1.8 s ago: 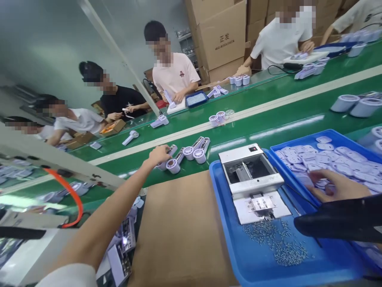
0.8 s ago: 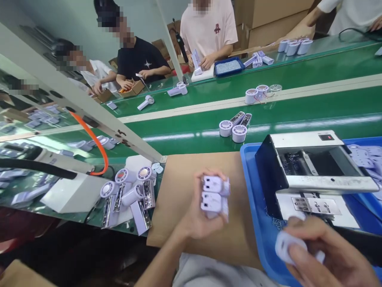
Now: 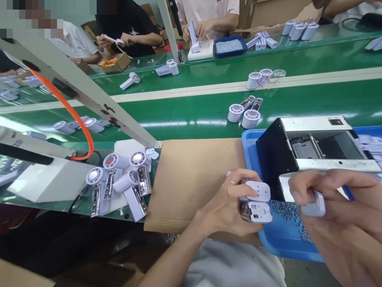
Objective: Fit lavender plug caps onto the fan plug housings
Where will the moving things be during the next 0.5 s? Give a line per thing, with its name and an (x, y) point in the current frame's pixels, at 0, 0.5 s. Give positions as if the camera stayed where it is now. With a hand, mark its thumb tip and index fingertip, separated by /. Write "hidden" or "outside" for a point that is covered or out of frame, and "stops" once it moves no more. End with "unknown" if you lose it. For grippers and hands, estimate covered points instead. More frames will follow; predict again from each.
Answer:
lavender plug cap: (282, 205) (288, 210)

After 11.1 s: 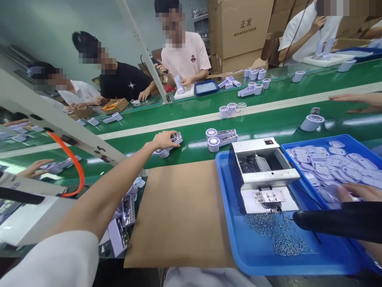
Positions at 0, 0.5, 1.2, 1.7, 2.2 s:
pair of lavender fan housings: (169, 144) (194, 193) (215, 230) (213, 225) (220, 224)
lavender plug cap: hidden hidden (210, 216) (214, 210) (222, 209)
lavender plug cap: hidden hidden (220, 205) (226, 202) (229, 228)
left hand: (180, 139)/(177, 134) (209, 209)/(187, 170) (234, 245)/(202, 200) (231, 239)/(203, 211) (245, 243)/(215, 213)

